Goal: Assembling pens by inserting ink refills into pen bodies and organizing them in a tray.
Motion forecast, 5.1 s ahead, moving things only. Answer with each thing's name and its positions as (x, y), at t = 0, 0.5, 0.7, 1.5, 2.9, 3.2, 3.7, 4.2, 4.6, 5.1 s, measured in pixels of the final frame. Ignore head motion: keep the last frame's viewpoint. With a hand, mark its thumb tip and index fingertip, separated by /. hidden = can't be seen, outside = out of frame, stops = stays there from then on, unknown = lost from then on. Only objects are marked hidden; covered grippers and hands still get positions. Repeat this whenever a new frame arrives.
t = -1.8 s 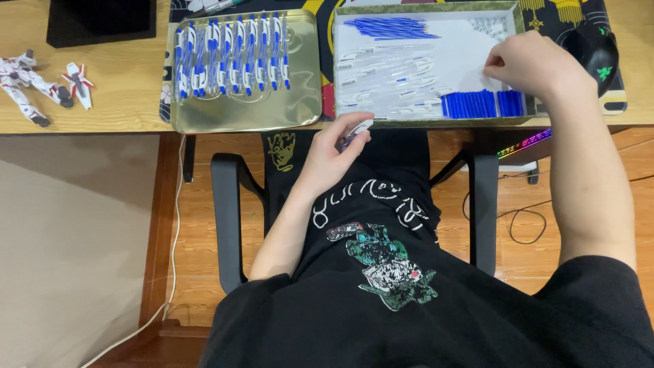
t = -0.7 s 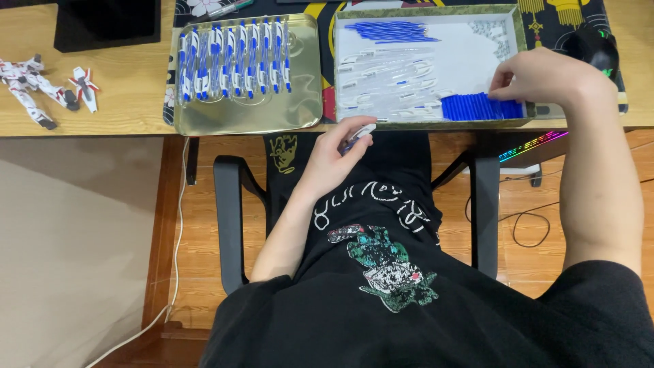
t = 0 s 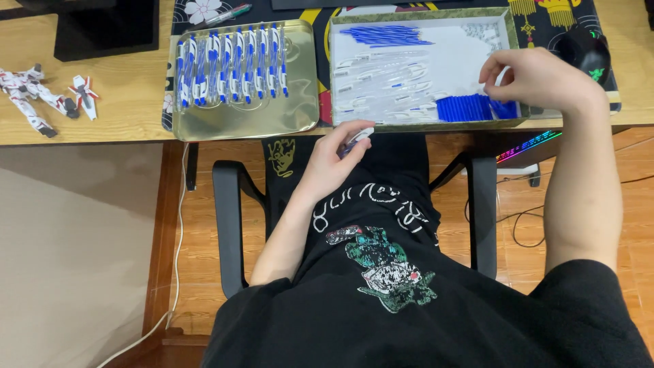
clear pen with white clip: (352, 143) (357, 151) (366, 155) (360, 153) (360, 146) (362, 139) (362, 142) (371, 147) (366, 144) (361, 140)
blue pen plunger: (495, 105) (440, 112) (409, 134) (394, 133) (385, 138) (386, 132) (388, 136) (396, 141) (391, 139) (386, 133)
left hand: (367, 142)/(374, 127) (373, 146)/(378, 137) (384, 151)/(389, 137) (379, 144)/(384, 132) (376, 147)/(377, 125) (365, 141)/(368, 132) (367, 141)/(369, 134) (371, 147)/(374, 139) (370, 146)/(375, 137) (366, 142)/(372, 131)
right hand: (492, 90)/(485, 89) (454, 97)/(461, 98) (418, 119)/(428, 119) (403, 123)/(410, 126) (388, 139)/(390, 134) (395, 132)/(392, 126) (397, 137)/(391, 131) (409, 137)/(383, 137) (405, 136)/(381, 133) (422, 123)/(393, 113)

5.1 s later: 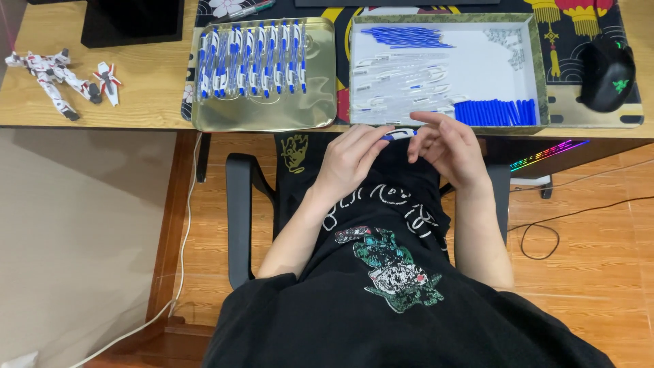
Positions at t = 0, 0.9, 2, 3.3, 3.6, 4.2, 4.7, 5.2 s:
clear pen with white clip: (382, 138) (388, 144) (392, 144) (391, 141) (355, 116) (313, 66) (308, 57) (307, 57)
blue pen plunger: (408, 133) (413, 144) (417, 143) (416, 137) (380, 103) (326, 55) hidden hidden
left hand: (387, 140)/(394, 130) (391, 145)/(398, 136) (399, 147)/(406, 136) (397, 145)/(401, 133) (359, 121)/(359, 114) (312, 76)/(318, 67) (314, 63)/(317, 49) (314, 51)/(312, 41)
right hand: (443, 125)/(413, 113) (423, 137)/(404, 139) (428, 132)/(402, 128) (429, 130)/(403, 127) (440, 127)/(416, 123) (449, 123)/(431, 127) (462, 122)/(444, 124) (497, 114)/(478, 117)

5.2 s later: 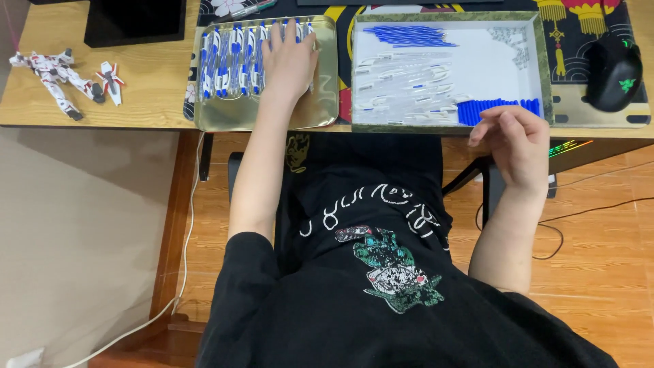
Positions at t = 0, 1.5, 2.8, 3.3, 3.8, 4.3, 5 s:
clear pen barrel with white clip: hidden (429, 80) (427, 46) (389, 171) (400, 163) (400, 165) (393, 160)
small metal spring: hidden hidden hidden hidden hidden (484, 42) (445, 83)
left hand: (315, 49)/(314, 39) (376, 117)/(391, 103) (374, 115)/(380, 95) (394, 149)/(418, 141) (404, 148)/(406, 134) (405, 153)/(410, 139) (404, 153)/(406, 130)
right hand: (501, 113)/(481, 117) (442, 93)/(439, 75) (460, 58)/(461, 52) (418, 146)/(411, 137) (489, 39)/(496, 42) (484, 40)/(487, 43) (448, 76)/(444, 75)

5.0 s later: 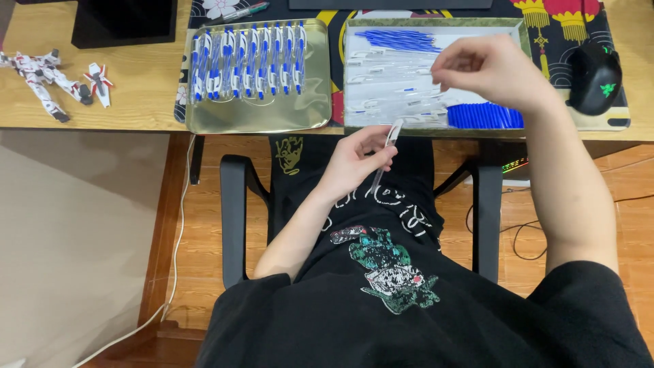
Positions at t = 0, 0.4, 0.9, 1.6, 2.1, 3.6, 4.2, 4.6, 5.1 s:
clear pen barrel with white clip: (384, 159) (381, 153) (377, 152) (376, 149) (376, 150) (360, 130) (365, 136) stops
small metal spring: (434, 84) (405, 125) (402, 126) (402, 125) hidden hidden hidden hidden hidden
left hand: (395, 152)/(397, 130) (396, 153)/(395, 128) (391, 149)/(394, 127) (391, 147)/(394, 126) (391, 145)/(397, 127) (369, 133)/(371, 116) (375, 138)/(379, 120) stops
right hand: (437, 78)/(434, 76) (410, 125)/(399, 124) (409, 128)/(402, 126) (410, 128)/(402, 126) (408, 130)/(402, 127) (438, 24)/(453, 29) (428, 30)/(434, 55) (408, 40)/(421, 53) (405, 41)/(412, 35)

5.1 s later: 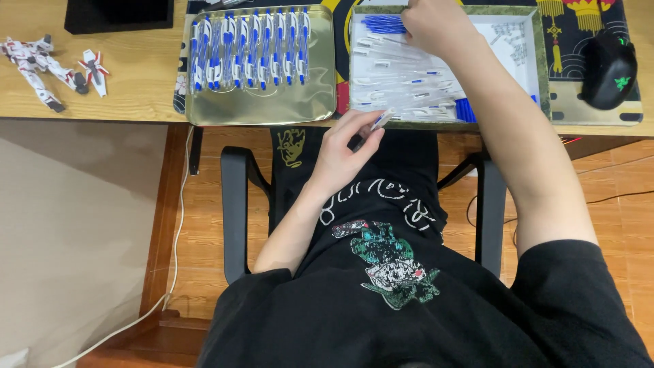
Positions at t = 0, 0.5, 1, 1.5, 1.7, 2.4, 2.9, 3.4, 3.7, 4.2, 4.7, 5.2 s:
clear pen barrel with white clip: (368, 132) (358, 115) (357, 127) (349, 127) (347, 127) (346, 125) (355, 130) (355, 133) (358, 133) (369, 147) (381, 157) (376, 152)
thin blue ink refill: hidden (406, 27) (401, 59) (387, 71) (389, 70) (352, 118) hidden hidden hidden hidden hidden hidden
blue pen plunger: hidden hidden hidden hidden hidden hidden (484, 109) (485, 110) (486, 109) (436, 115) (418, 142) (416, 140)
left hand: (380, 132)/(384, 114) (369, 122)/(361, 88) (369, 125)/(372, 107) (366, 120)/(364, 109) (363, 119)/(362, 107) (362, 119)/(355, 97) (373, 124)/(372, 108) (373, 125)/(376, 113) (375, 126)/(378, 117) (390, 139)/(394, 133) (405, 148)/(417, 141) (403, 147)/(407, 138)
right hand: (411, 29)/(418, 23) (406, 13)/(410, 6) (406, 46)/(425, 13) (391, 63)/(409, 35) (395, 60)/(413, 32) (425, 90)/(425, 77) (476, 91)/(490, 101) (484, 104)/(488, 104) (488, 101)/(485, 103) (444, 112)/(450, 101) (428, 136)/(431, 130) (419, 142)/(422, 130)

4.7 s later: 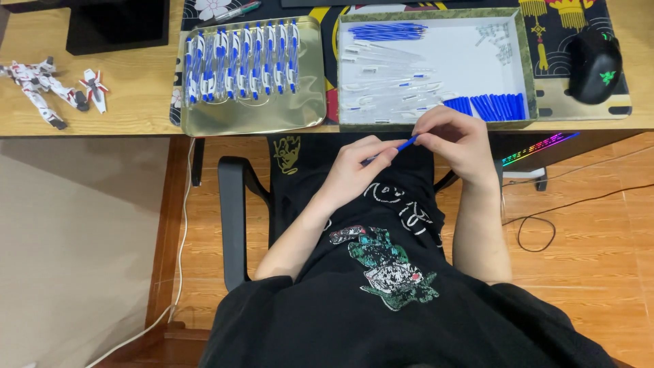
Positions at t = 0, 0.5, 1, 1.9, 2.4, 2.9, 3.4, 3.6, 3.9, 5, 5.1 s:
clear pen barrel with white clip: (371, 159) (366, 155) (364, 154) (366, 152) (368, 153) (383, 149) (383, 149) (383, 148) (382, 150) (386, 146) (383, 144)
blue pen plunger: (407, 143) (404, 141) (398, 138) (388, 144) (386, 145) (408, 142) (408, 141) (408, 140) (407, 141) (409, 135) (405, 133)
left hand: (393, 150)/(405, 142) (391, 148)/(395, 140) (388, 145)/(390, 137) (392, 150)/(393, 137) (394, 154)/(392, 132) (392, 152)/(396, 137) (389, 153)/(395, 138) (390, 153)/(396, 138) (389, 154)/(397, 138) (389, 148)/(396, 134) (386, 146)/(392, 130)
right hand: (416, 137)/(418, 131) (407, 143)/(409, 131) (403, 137)/(406, 127) (392, 146)/(392, 139) (392, 144)/(390, 137) (417, 131)/(401, 134) (417, 132)/(390, 137) (417, 131)/(392, 137) (417, 133)/(394, 136) (427, 124)/(403, 116) (425, 124)/(399, 118)

